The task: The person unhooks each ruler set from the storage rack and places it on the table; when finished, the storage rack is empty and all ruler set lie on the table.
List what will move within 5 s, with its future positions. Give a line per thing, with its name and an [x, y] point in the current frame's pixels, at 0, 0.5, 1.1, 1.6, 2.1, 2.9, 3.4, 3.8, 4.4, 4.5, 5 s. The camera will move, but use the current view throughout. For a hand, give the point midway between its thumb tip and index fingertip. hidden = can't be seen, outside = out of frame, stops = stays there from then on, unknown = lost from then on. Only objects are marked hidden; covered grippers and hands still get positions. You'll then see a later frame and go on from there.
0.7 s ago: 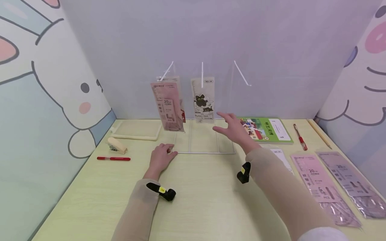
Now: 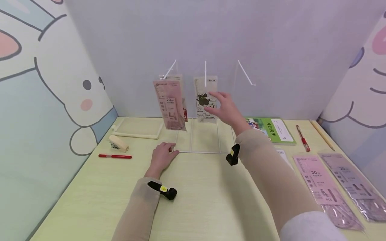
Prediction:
white ruler set with black cat print: [206, 98] [206, 100] [211, 104] [214, 105] [214, 112] [215, 118] [217, 122] [217, 123] [217, 122] [217, 123] [221, 124]
right hand: [207, 100] [205, 100] [210, 98] [213, 97] [213, 102] [214, 108] [215, 112] [215, 113] [215, 113] [216, 113] [220, 115]

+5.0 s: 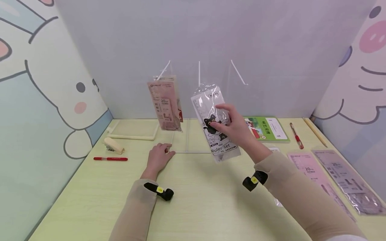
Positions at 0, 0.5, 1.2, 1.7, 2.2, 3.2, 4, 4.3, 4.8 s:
white ruler set with black cat print: [216, 123] [227, 132] [238, 144] [246, 151] [251, 161] [251, 172] [250, 169] stops
right hand: [214, 115] [229, 122] [240, 134] [248, 140] [250, 151] [249, 164] [249, 165] [250, 160] [233, 148]

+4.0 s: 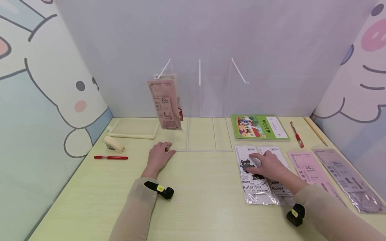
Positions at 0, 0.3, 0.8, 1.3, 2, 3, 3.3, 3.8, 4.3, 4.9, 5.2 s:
pink ruler set: [165, 104] [165, 104] [165, 104] [165, 104] [165, 104] [165, 104] [164, 104] [164, 104] [172, 103] [176, 107] [176, 107]
right hand: [250, 164] [250, 159] [234, 147] [214, 140] [193, 131] [171, 120] [168, 116] [166, 113] [177, 107] [181, 104] [181, 103]

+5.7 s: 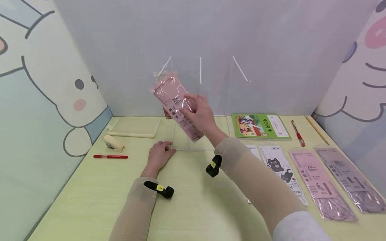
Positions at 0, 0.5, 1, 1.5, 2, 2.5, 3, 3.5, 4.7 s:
pink ruler set: [177, 107] [176, 108] [177, 108] [189, 113] [204, 119] [216, 123] [220, 128] [221, 138] [225, 164]
right hand: [182, 102] [181, 102] [182, 102] [194, 106] [210, 112] [221, 116] [224, 120] [222, 130] [222, 154]

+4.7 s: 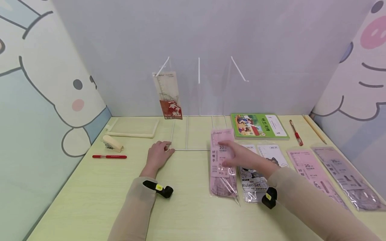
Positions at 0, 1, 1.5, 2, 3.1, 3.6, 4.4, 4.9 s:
pink ruler set: [223, 163] [225, 179] [225, 182] stops
right hand: [221, 154] [221, 173] [222, 175] [222, 175] [201, 133] [185, 114] [171, 108] [168, 104]

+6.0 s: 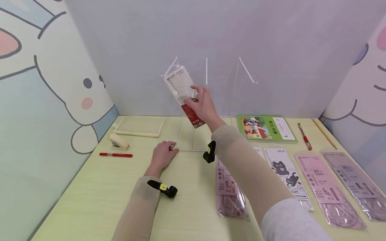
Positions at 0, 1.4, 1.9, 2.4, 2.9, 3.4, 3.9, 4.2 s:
red and white ruler set: [185, 96] [183, 103] [183, 103] [180, 104] [186, 116] [200, 126] [203, 137] [203, 149]
right hand: [188, 92] [186, 97] [185, 98] [182, 98] [189, 108] [202, 116] [206, 127] [205, 138]

